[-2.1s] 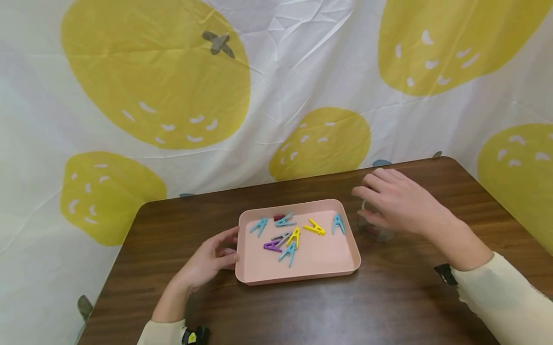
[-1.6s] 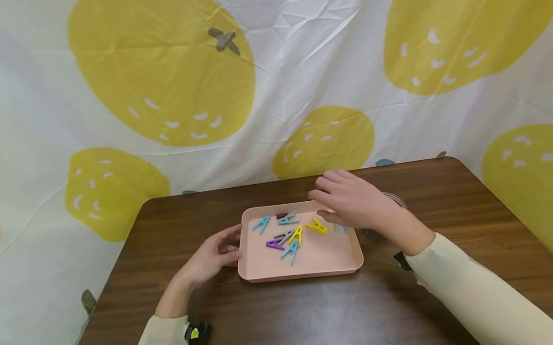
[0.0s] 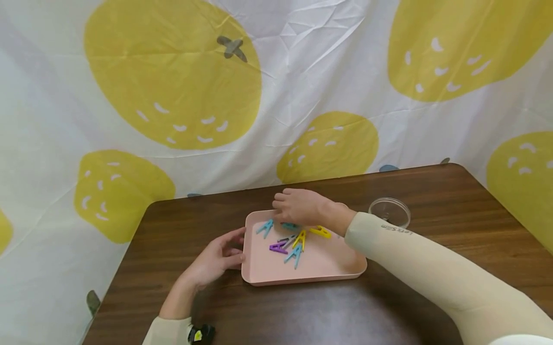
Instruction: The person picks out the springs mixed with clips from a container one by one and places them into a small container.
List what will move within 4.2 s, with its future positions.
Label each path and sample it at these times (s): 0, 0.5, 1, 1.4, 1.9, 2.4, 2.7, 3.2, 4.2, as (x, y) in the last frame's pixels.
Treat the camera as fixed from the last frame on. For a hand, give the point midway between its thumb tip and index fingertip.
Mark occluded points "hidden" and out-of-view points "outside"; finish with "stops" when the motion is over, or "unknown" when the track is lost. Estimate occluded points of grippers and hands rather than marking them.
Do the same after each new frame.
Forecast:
dark red spring: hidden hidden hidden hidden (300, 220) (314, 216) (325, 213) (348, 202) hidden
right hand: (286, 218) (287, 219) (284, 216) (289, 212) (303, 213) (316, 211) (326, 211) (351, 199) unknown

